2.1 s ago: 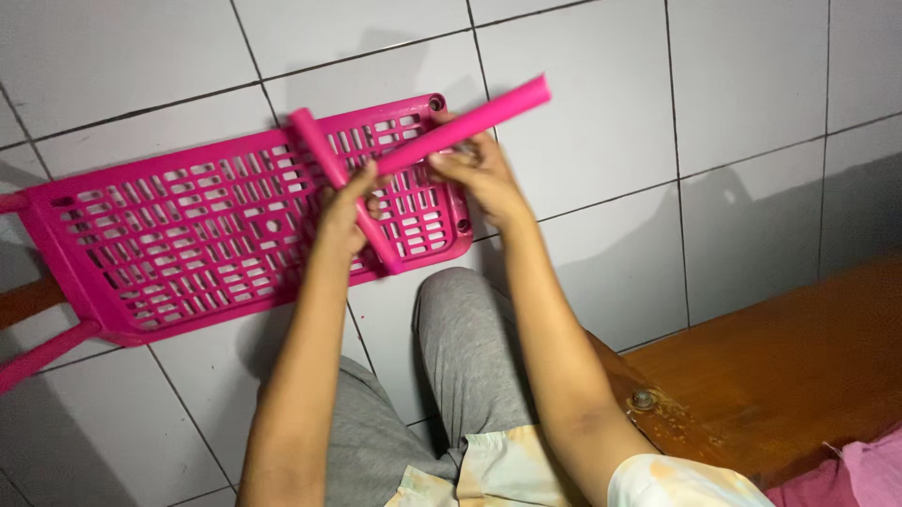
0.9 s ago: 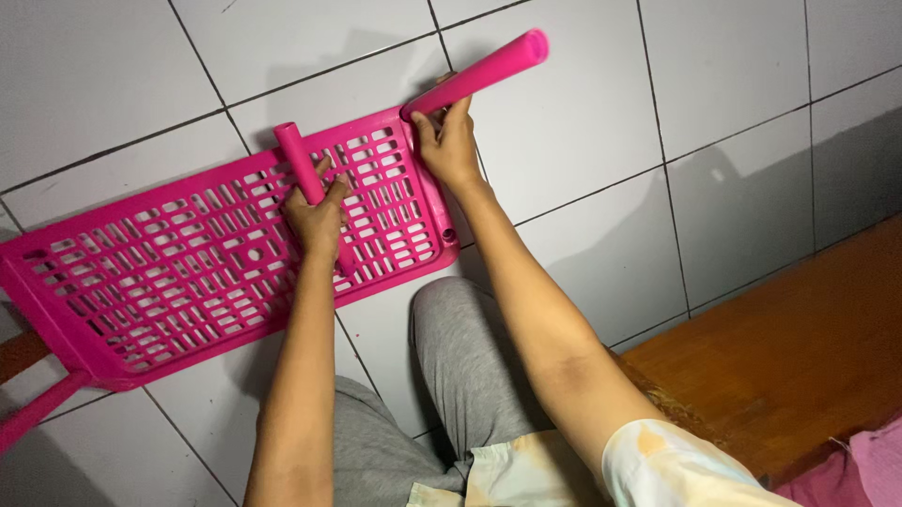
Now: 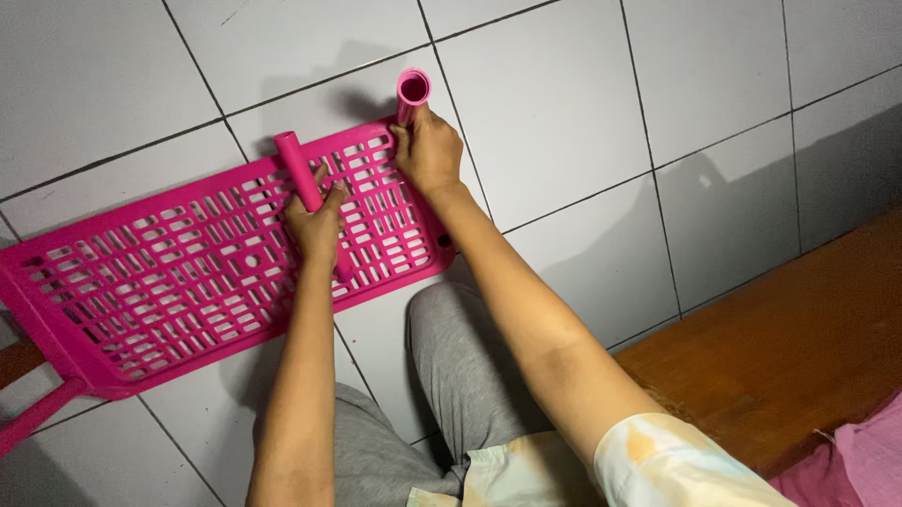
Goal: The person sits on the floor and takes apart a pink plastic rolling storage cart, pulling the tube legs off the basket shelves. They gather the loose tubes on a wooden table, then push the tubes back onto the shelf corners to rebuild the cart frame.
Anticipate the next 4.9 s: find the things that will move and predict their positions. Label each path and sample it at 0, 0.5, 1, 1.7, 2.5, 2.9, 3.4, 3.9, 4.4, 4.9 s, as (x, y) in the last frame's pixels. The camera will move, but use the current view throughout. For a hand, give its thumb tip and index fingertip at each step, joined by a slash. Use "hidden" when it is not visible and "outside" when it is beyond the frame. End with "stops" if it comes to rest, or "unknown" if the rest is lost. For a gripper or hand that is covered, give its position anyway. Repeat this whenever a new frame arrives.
pink plastic tube leg: (410, 101) (380, 47) stops
pink plastic tube leg: (316, 206) (320, 229) (346, 210) (461, 116) (494, 137) (484, 146) (446, 159) (442, 164) (443, 162) (466, 172)
pink slotted shelf with legs: (234, 262) (234, 262) (234, 262) (235, 222) (228, 204) (230, 196) (233, 196) (233, 196) (233, 196) (256, 203)
left hand: (342, 187)/(324, 168) (330, 202)/(332, 207) (293, 201)/(286, 184) (391, 230)/(354, 178) (352, 242)/(357, 192) (336, 237)/(365, 198) (343, 239)/(368, 198) (352, 242)/(369, 200) (354, 243)/(370, 198) (375, 247)/(382, 203)
right hand: (397, 127)/(411, 109) (411, 143)/(432, 116) (405, 235)/(395, 214) (429, 183)/(438, 174) (434, 168)/(439, 152) (427, 168)/(434, 151) (428, 177)/(428, 164) (427, 179)/(427, 168) (425, 175)/(430, 153) (441, 183)/(446, 173)

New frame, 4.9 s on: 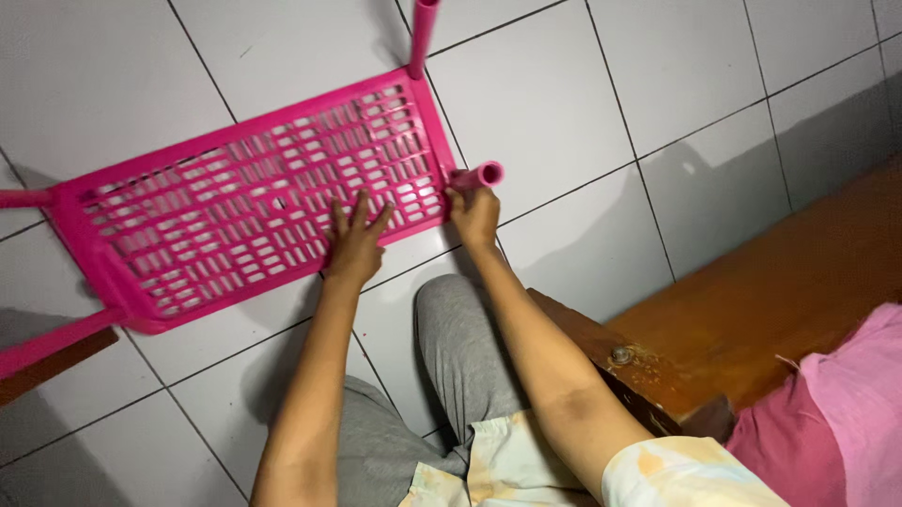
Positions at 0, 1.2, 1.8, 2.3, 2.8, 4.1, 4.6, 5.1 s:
pink plastic tube leg: (476, 177) (531, 126) stops
pink slotted shelf with legs: (265, 203) (351, 187) stops
pink slotted shelf: hidden outside outside outside outside (265, 96) (234, 86) (200, 137)
left hand: (382, 250)/(390, 206) (776, 267)/(805, 199) outside outside outside (60, 278)/(48, 239) (27, 300)/(46, 215) (287, 182)/(292, 164)
right hand: (451, 188)/(456, 178) (840, 384)/(901, 352) outside outside outside outside/(586, 12) (530, 68)/(531, 68) (496, 98)/(470, 103)

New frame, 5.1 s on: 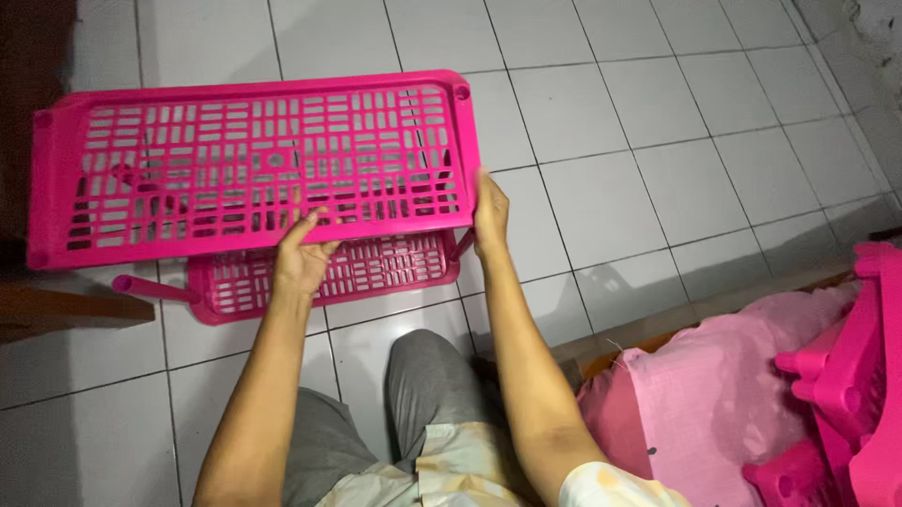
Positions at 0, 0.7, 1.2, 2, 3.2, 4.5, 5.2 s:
pink slotted shelf: (268, 162) (249, 187) (238, 201) (227, 210) (213, 221) (191, 229) (184, 224)
left hand: (313, 212)/(318, 201) (263, 249)/(260, 222) (248, 264)/(245, 234) (246, 277)/(240, 246) (235, 284)/(227, 255) (415, 252)/(376, 188) (405, 253)/(368, 179)
right hand: (483, 172)/(463, 176) (433, 245)/(428, 235) (416, 199)/(451, 160) (420, 201)/(418, 182) (415, 166)/(415, 160) (396, 203)/(388, 182) (387, 191)/(380, 173)

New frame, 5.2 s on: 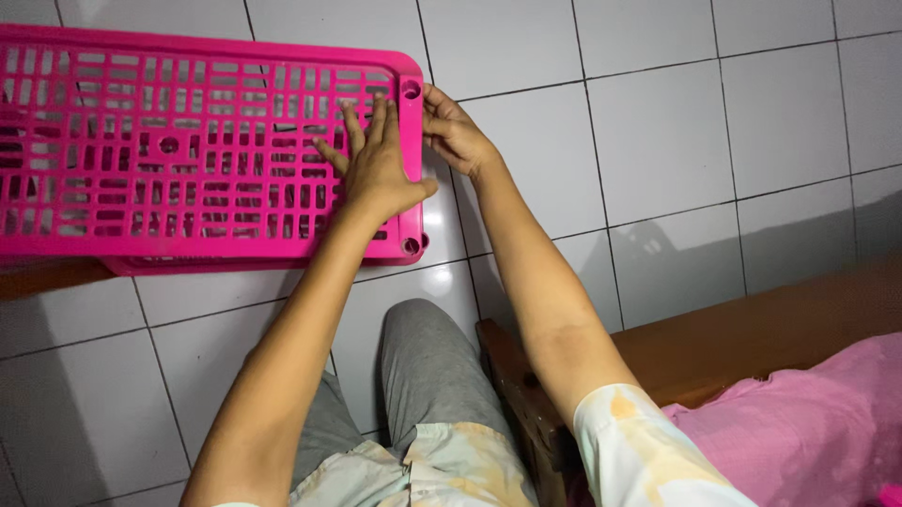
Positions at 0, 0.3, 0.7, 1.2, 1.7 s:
pink slotted shelf: (169, 145) (173, 159) (165, 165) (165, 157) (165, 131)
left hand: (430, 194)/(391, 100) (428, 208)/(392, 116) (427, 194)/(383, 117) (434, 160)/(393, 108) (418, 90)/(381, 53)
right hand: (414, 116)/(406, 91) (413, 138)/(401, 95) (413, 136)/(396, 99) (431, 118)/(412, 88) (431, 150)/(414, 128)

